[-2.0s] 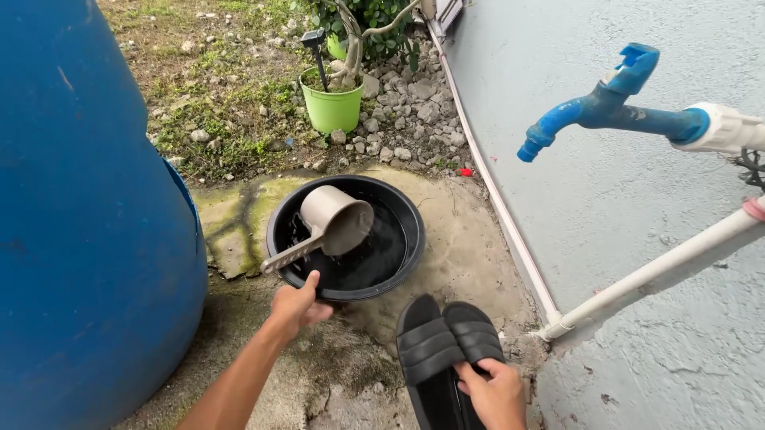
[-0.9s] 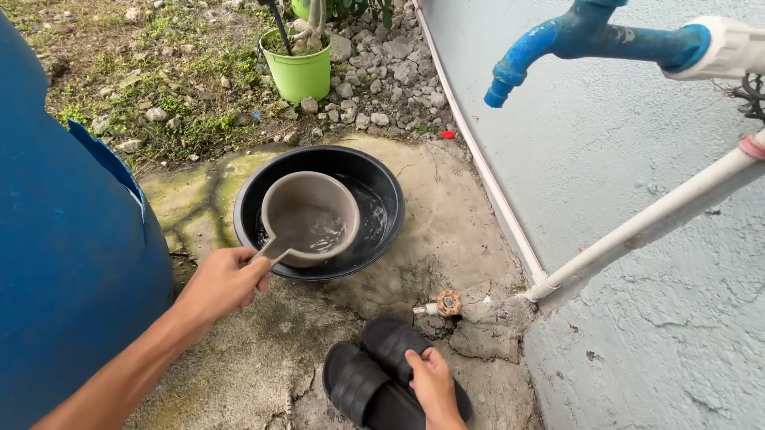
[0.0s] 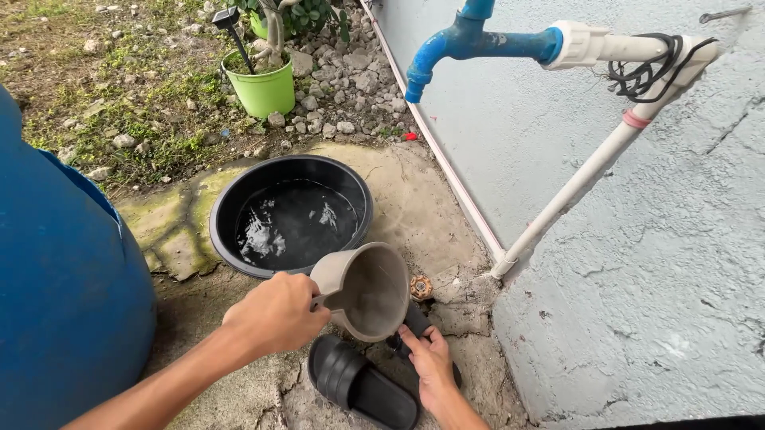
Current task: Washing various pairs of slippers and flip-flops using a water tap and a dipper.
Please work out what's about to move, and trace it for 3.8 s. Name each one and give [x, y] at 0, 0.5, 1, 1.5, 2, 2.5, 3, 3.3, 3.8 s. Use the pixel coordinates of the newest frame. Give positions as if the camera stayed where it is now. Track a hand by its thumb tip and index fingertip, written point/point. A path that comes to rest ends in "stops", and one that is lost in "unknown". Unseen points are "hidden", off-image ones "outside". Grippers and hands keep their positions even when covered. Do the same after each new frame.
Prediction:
gray plastic water dipper: [362, 290] [366, 286] [359, 256] [363, 261] [361, 264] [378, 266] [378, 271] [374, 264] [373, 272]
black slide sandal: [421, 338] [416, 341] [419, 323] [403, 325] [403, 319] [398, 331] [403, 340] [411, 328] [410, 333]
left hand: [322, 310]/[312, 311] [328, 306]/[308, 309] [313, 272]/[306, 284] [318, 274]/[306, 270] [315, 274]/[299, 271] [334, 282]/[317, 272] [334, 284]/[318, 277] [335, 282]/[315, 277] [335, 295]/[316, 294]
right hand: [401, 326]/[412, 330] [393, 333]/[405, 331] [427, 314]/[424, 313] [412, 304]/[405, 303] [413, 298]/[413, 307] [411, 300]/[397, 312] [409, 313]/[403, 314] [404, 311]/[402, 306] [421, 300]/[408, 309]

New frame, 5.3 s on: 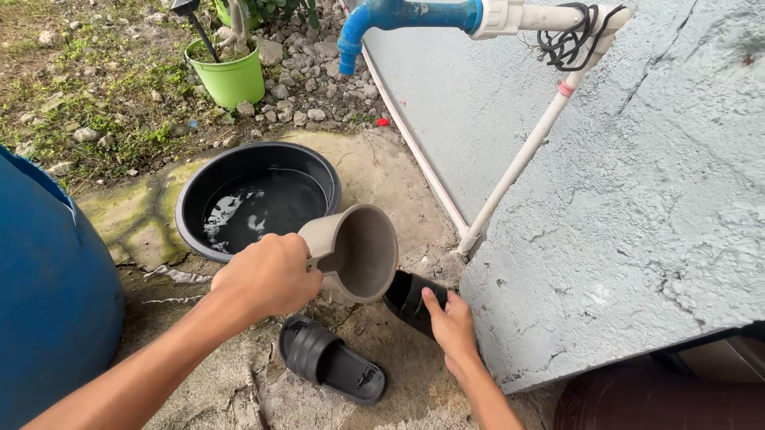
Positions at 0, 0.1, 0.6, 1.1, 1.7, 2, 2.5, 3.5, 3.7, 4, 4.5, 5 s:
gray plastic water dipper: [351, 251] [355, 248] [358, 236] [330, 211] [309, 212] [310, 211] [324, 189] [333, 170] [328, 173] [328, 171] [319, 162] [311, 173]
black slide sandal: [421, 306] [415, 300] [387, 300] [405, 288] [425, 271] [428, 246] [438, 226] [435, 200] [444, 201] [458, 200] [453, 204] [453, 204]
black slide sandal: [332, 360] [332, 360] [332, 360] [332, 360] [332, 360] [332, 360] [332, 360] [332, 360] [332, 360] [332, 360] [332, 360] [354, 331]
left hand: [313, 273]/[296, 270] [316, 271]/[299, 271] [315, 268]/[309, 268] [295, 240]/[298, 255] [273, 245]/[278, 258] [273, 243]/[280, 259] [296, 222]/[292, 234] [306, 195]/[303, 211] [299, 196]/[299, 210] [297, 195]/[296, 211] [289, 188]/[292, 200] [282, 197]/[282, 210]
right hand: [429, 290]/[425, 293] [414, 284]/[415, 286] [392, 273]/[393, 292] [418, 270]/[414, 267] [446, 270]/[444, 262] [455, 248]/[440, 233] [455, 232]/[448, 216] [445, 214]/[434, 198] [453, 207]/[447, 195] [455, 211]/[455, 201] [401, 264]/[402, 259] [341, 315]/[343, 329]

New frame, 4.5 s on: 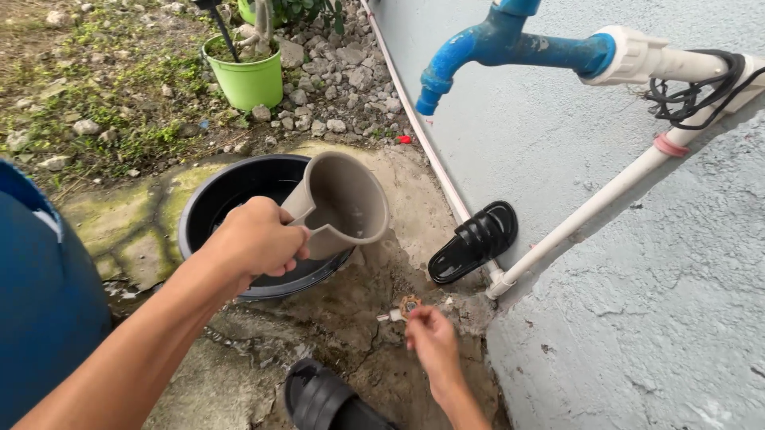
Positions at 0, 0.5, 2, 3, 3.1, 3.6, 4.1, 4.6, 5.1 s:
gray plastic water dipper: [339, 203] [329, 217] [362, 286] [399, 279] [393, 274] [237, 239] [241, 249] [280, 226] [324, 263]
black slide sandal: [331, 403] [350, 392] [370, 351] [371, 345] [371, 344] [390, 346] [397, 367] [407, 354] [376, 334]
left hand: [300, 232]/[302, 245] [292, 243]/[289, 259] [310, 338]/[304, 324] [329, 348]/[336, 334] [320, 341]/[332, 323] [218, 281]/[207, 274] [222, 282]/[217, 275] [235, 260]/[237, 263] [274, 294]/[275, 276]
right hand: [415, 319]/[415, 312] [339, 375]/[340, 391] [375, 307]/[375, 305] [393, 299]/[376, 295] [393, 304]/[380, 298] [382, 335]/[382, 329] [399, 368]/[395, 361] [386, 335]/[408, 330] [385, 301]/[389, 286]

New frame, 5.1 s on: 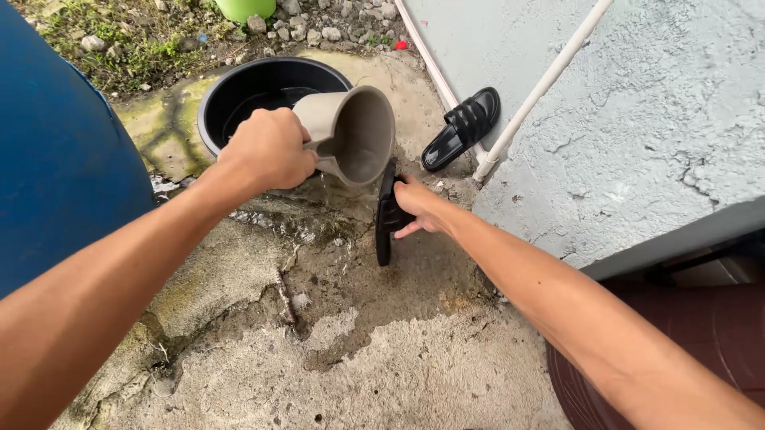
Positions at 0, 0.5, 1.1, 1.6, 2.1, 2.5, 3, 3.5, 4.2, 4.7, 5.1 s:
gray plastic water dipper: [347, 134] [356, 138] [367, 129] [366, 127] [353, 128] [361, 105] [366, 97] [289, 81] [302, 114] [384, 80] [394, 70]
black slide sandal: [388, 215] [385, 208] [376, 224] [378, 225] [369, 218] [364, 219] [370, 217] [390, 237] [395, 205] [380, 197] [380, 185]
left hand: [308, 159]/[306, 147] [309, 163]/[301, 160] [324, 157]/[320, 149] [317, 160]/[310, 156] [309, 158]/[291, 161] [310, 152]/[306, 151] [305, 156]/[303, 150] [255, 133]/[255, 130] [274, 143]/[267, 140] [333, 134]/[339, 115] [336, 134]/[345, 114]
right hand: [396, 184]/[398, 176] [400, 199]/[397, 173] [390, 202]/[397, 191] [392, 202]/[382, 179] [379, 191]/[380, 173] [376, 189]/[377, 180] [370, 184]/[381, 174] [427, 218]/[413, 222] [411, 187]/[418, 176] [391, 165]/[398, 160] [397, 157]/[401, 152]

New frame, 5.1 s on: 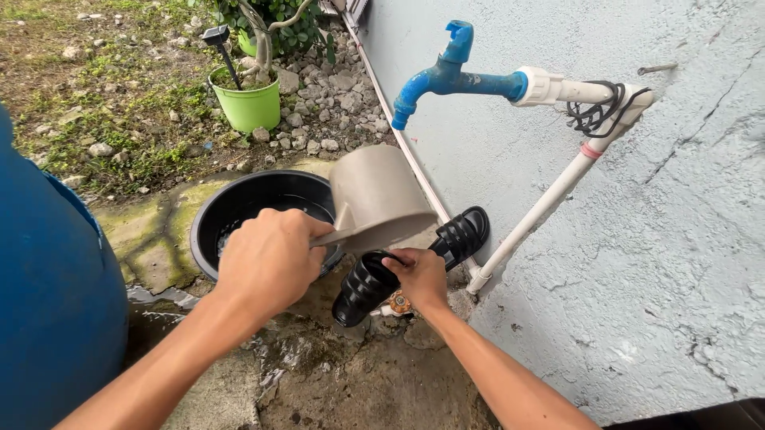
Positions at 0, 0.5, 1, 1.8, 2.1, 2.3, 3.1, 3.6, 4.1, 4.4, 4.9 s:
gray plastic water dipper: [379, 197] [281, 220] [286, 215] [288, 214] [288, 203] [257, 158] [257, 158] [257, 158] hidden hidden hidden
black slide sandal: [367, 288] [423, 220] [428, 220] [434, 220] [423, 224] [423, 203] [423, 203] [423, 203] hidden hidden hidden
left hand: [321, 252]/[331, 231] [254, 243]/[251, 229] [267, 243]/[262, 232] [274, 252]/[270, 240] [288, 261]/[282, 234] [333, 222]/[325, 209] unknown
right hand: [385, 259]/[389, 252] [454, 195]/[456, 190] [460, 193]/[462, 190] [450, 206]/[459, 192] [424, 232]/[430, 208] [387, 230]/[392, 207] unknown

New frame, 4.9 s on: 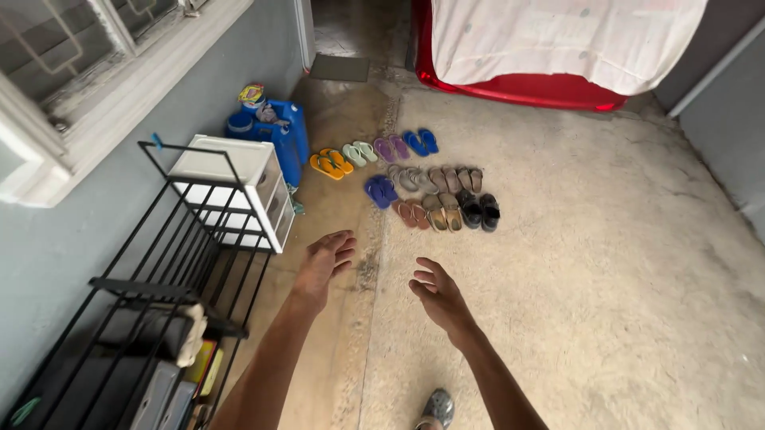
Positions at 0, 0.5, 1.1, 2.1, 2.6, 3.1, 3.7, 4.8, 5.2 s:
pair of navy patterned flip-flops: [381, 191] [381, 191] [381, 191] [371, 187] [366, 182] [344, 136] [297, 130] [43, 400] outside
left hand: [341, 236]/[351, 235] [386, 148]/[390, 151] [377, 122]/[381, 128] [375, 168]/[369, 170] [367, 166]/[365, 165] [345, 114]/[341, 113] [300, 100]/[296, 101] [32, 407]/[19, 409] outside
right hand: [412, 281]/[418, 260] [445, 170]/[445, 161] [421, 121]/[421, 119] [383, 171]/[380, 171] [374, 166]/[371, 168] [358, 119]/[356, 121] [315, 101]/[313, 103] [63, 393]/[45, 367] outside

